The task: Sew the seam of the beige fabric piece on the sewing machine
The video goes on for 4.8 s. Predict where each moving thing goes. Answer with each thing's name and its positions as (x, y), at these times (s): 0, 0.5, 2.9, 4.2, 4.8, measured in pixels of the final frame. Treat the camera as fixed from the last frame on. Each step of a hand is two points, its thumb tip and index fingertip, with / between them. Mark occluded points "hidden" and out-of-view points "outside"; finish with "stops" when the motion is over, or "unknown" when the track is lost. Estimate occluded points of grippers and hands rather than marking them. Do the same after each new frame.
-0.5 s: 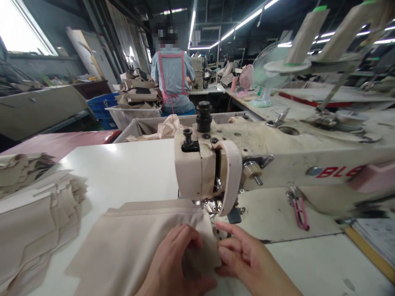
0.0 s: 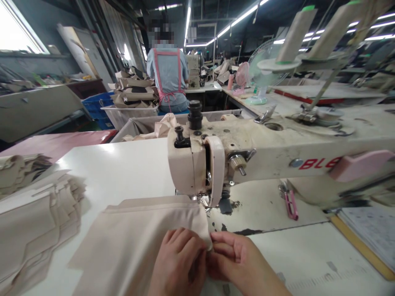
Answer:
beige fabric piece: (143, 247) (144, 248) (167, 246) (160, 248) (161, 246)
left hand: (197, 249)/(206, 257) (207, 267)/(211, 255) (192, 243)/(188, 219) (191, 230)/(194, 233) (209, 254)/(219, 248)
right hand: (201, 262)/(200, 249) (202, 266)/(215, 279) (211, 266)/(200, 251) (200, 232)/(201, 235) (205, 225)/(212, 240)

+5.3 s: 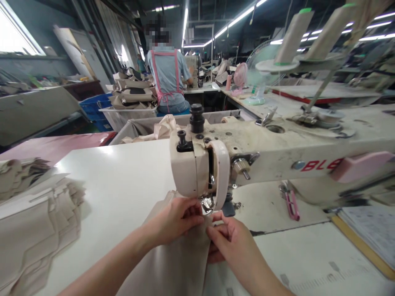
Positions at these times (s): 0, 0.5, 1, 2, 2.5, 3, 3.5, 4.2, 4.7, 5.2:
beige fabric piece: (170, 255) (179, 250) (176, 244) (172, 205) (167, 188) (152, 236) (151, 238) (150, 236) (150, 234) (151, 231)
left hand: (203, 219)/(201, 220) (195, 209)/(195, 216) (183, 212)/(186, 198) (188, 221)/(201, 224) (179, 198)/(184, 204) (188, 247)/(201, 229) (200, 223)/(205, 221) (195, 212)/(196, 218) (196, 207)/(199, 214) (195, 204)/(197, 205)
right hand: (205, 228)/(206, 220) (204, 251)/(199, 238) (208, 258)/(203, 248) (203, 228)/(209, 223) (220, 231)/(223, 234) unknown

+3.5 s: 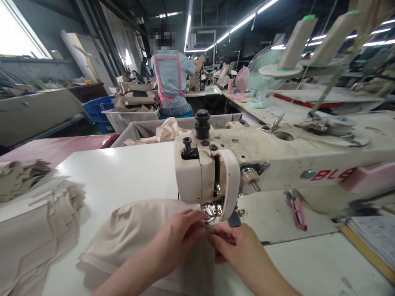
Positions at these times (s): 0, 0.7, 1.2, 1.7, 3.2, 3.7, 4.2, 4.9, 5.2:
beige fabric piece: (150, 247) (149, 245) (150, 243) (150, 239) (148, 218) (147, 219) (147, 220) (147, 220) (147, 217)
left hand: (201, 231)/(207, 229) (197, 219)/(197, 225) (197, 214)/(201, 221) (197, 210)/(199, 212) (198, 223)/(205, 225) (199, 223)/(207, 228) (199, 223)/(206, 231) (197, 220)/(202, 227) (197, 216)/(201, 224)
right hand: (207, 238)/(201, 243) (213, 246)/(198, 235) (220, 246)/(200, 224) (222, 243)/(202, 227) (223, 254)/(199, 232) (224, 253)/(201, 231) (228, 251)/(205, 232) (229, 245)/(206, 227) (227, 242)/(204, 217)

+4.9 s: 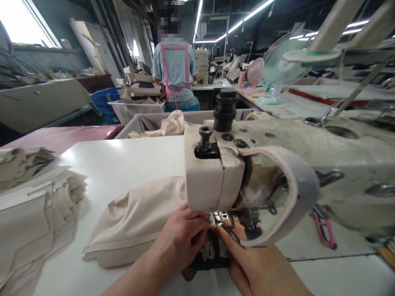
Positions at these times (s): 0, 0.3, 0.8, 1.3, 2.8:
left hand: (204, 225)/(209, 233) (203, 220)/(208, 229) (203, 221)/(206, 232) (202, 219)/(206, 228) (201, 210)/(205, 214)
right hand: (240, 258)/(213, 233) (237, 254)/(212, 222) (240, 249)/(212, 222) (238, 247)/(214, 231) (244, 259)/(220, 241)

